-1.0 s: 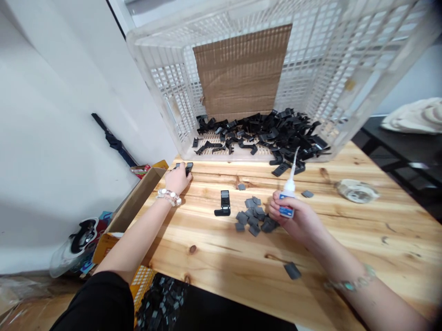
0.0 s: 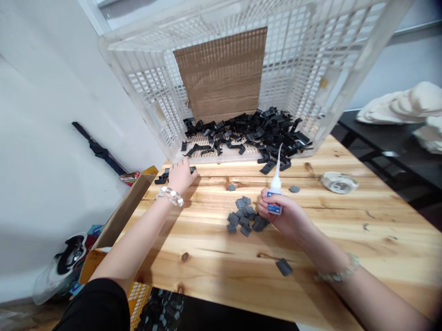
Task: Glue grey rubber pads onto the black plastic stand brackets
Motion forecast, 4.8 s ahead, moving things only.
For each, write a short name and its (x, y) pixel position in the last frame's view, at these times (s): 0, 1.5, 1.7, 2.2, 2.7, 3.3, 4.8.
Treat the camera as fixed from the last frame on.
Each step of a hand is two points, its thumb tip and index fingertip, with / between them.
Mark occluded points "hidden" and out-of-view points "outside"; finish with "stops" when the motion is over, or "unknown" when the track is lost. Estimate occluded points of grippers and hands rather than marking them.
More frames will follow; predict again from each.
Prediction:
white glue bottle with blue label: (275, 195) (286, 185) (295, 180) (264, 194) (276, 188) (276, 188) (265, 201)
black plastic stand bracket: hidden (268, 172) (270, 177) (244, 210) (226, 218) (228, 215) (224, 209)
grey rubber pad: hidden hidden hidden hidden hidden (256, 202) (241, 214)
left hand: (196, 170)/(190, 159) (279, 152)/(284, 150) (264, 170)/(273, 168) (245, 220)/(244, 207) (237, 214)/(234, 213) (230, 204)/(245, 211) (239, 212)/(240, 214)
right hand: (264, 200)/(268, 201) (273, 191)/(276, 187) (283, 175)/(280, 179) (245, 205)/(256, 202) (259, 199)/(266, 194) (255, 198)/(266, 194) (245, 213)/(254, 207)

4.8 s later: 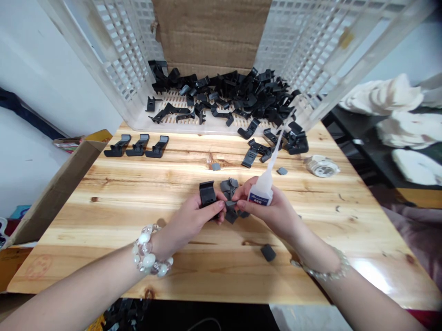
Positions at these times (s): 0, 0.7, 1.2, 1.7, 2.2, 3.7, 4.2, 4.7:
white glue bottle with blue label: (262, 188) (251, 198) (262, 194) (266, 198) (275, 188) (247, 190) stops
black plastic stand bracket: (208, 197) (221, 215) (212, 217) (214, 217) (213, 217) (220, 210) stops
grey rubber pad: (231, 204) (222, 208) (214, 210) (216, 210) (216, 211) (220, 208) (218, 204) (218, 204)
left hand: (228, 201)/(228, 202) (231, 214)/(231, 211) (219, 213)/(231, 207) (221, 212)/(234, 205) (220, 212)/(235, 204) (227, 208)/(237, 202) stops
right hand: (237, 203)/(246, 195) (228, 209)/(237, 204) (235, 208)/(245, 200) (237, 204)/(245, 199) (247, 195)/(258, 189) (241, 194)/(245, 184) (238, 198)/(242, 187) (238, 198)/(242, 187)

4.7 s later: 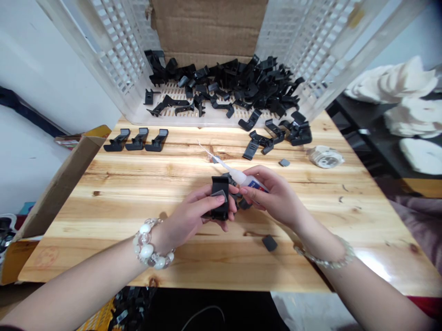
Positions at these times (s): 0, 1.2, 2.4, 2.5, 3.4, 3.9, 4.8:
white glue bottle with blue label: (247, 182) (283, 153) (306, 159) (307, 159) (306, 165) (308, 165) (312, 165)
black plastic stand bracket: (219, 199) (217, 198) (223, 203) (222, 203) (225, 210) stops
grey rubber pad: (219, 195) (218, 191) (224, 198) (223, 196) (227, 203) (227, 203) (229, 209)
left hand: (226, 196)/(237, 193) (227, 193)/(233, 193) (231, 202)/(238, 206) (231, 201)/(238, 205) (235, 207)/(242, 212) (236, 209)/(240, 213) (238, 215)/(242, 216)
right hand: (239, 189)/(243, 178) (275, 159)/(279, 144) (299, 157)/(298, 151) (300, 154)/(295, 149) (291, 162)/(300, 157) (291, 162)/(301, 158) (294, 163)/(301, 160)

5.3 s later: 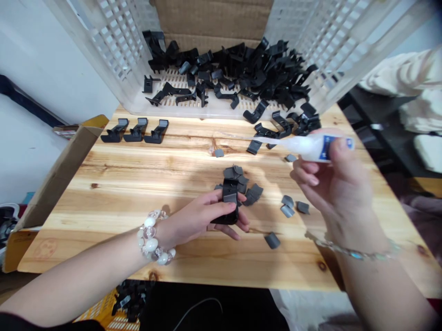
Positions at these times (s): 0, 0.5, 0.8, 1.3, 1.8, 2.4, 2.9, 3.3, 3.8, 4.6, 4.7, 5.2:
white glue bottle with blue label: (319, 148) (260, 185) (248, 200) (255, 187) (253, 191) (255, 184) (252, 186) (255, 185) (256, 185) (251, 191) (251, 191) (260, 184)
black plastic stand bracket: (229, 203) (229, 201) (227, 208) (230, 208) (230, 209) (231, 210) (228, 217) (227, 216) (227, 215) (229, 224) (230, 224) (232, 219)
grey rubber pad: (230, 199) (229, 201) (230, 202) (231, 203) (231, 204) (233, 206) hidden hidden hidden (234, 206) (235, 206) (233, 200)
left hand: (237, 204)/(244, 202) (239, 207)/(242, 204) (243, 209)/(244, 216) (242, 211)/(240, 209) (242, 212)/(240, 213) (243, 213)/(241, 211) (235, 199)/(238, 213) (230, 194)/(238, 218) (233, 196)/(238, 215) (233, 201)/(233, 200) (233, 201)/(233, 199) (233, 195)/(230, 195)
right hand: (329, 138)/(320, 139) (241, 195)/(244, 194) (236, 205)/(235, 204) (239, 193)/(237, 191) (236, 194)/(239, 192) (236, 195)/(243, 190) (234, 198)/(241, 193) (235, 198)/(241, 192) (239, 198)/(241, 193) (239, 204)/(239, 199) (238, 204)/(240, 199) (237, 201)/(245, 192)

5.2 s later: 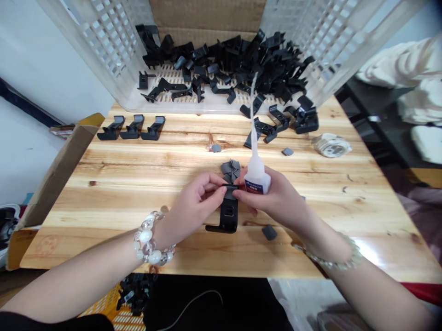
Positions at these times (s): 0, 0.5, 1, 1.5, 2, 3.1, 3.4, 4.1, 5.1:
white glue bottle with blue label: (256, 177) (253, 178) (252, 182) (257, 175) (255, 178) (288, 139) (306, 139) (301, 148) (291, 151)
black plastic stand bracket: (229, 211) (229, 215) (231, 215) (231, 207) (228, 207) (204, 186) (209, 189) (212, 190) (218, 193)
left hand: (229, 188)/(227, 189) (233, 192)/(232, 190) (234, 194)/(230, 192) (231, 188)/(231, 188) (233, 194)/(230, 199) (217, 190)/(216, 184) (217, 195)/(220, 184) (216, 196)/(222, 184) (218, 201)/(224, 193)
right hand: (233, 194)/(241, 185) (233, 194)/(240, 188) (234, 194)/(238, 189) (233, 194)/(243, 186) (232, 195)/(241, 187) (284, 141)/(293, 138) (304, 130)/(309, 145) (289, 144)/(302, 147) (280, 147)/(294, 151)

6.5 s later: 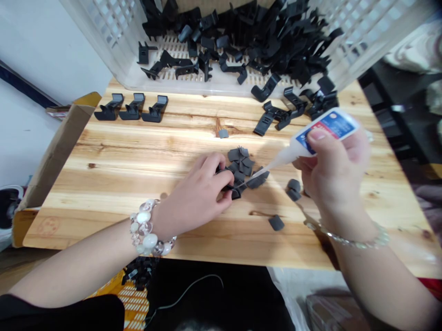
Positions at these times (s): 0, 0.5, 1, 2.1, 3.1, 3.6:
white glue bottle with blue label: (320, 136) (342, 125) (345, 124) (345, 123) (355, 105) (320, 109)
black plastic stand bracket: (227, 187) (227, 187) (226, 187) (232, 191) (228, 191) (234, 210)
left hand: (229, 189)/(231, 186) (229, 190)/(229, 188) (228, 190)/(230, 188) (228, 190)/(229, 184) (228, 181)/(227, 178) (232, 218)/(228, 205)
right hand: (307, 133)/(321, 139) (333, 121)/(347, 136) (340, 120)/(353, 136) (344, 117)/(347, 138) (378, 94)/(351, 117) (318, 122)/(318, 119)

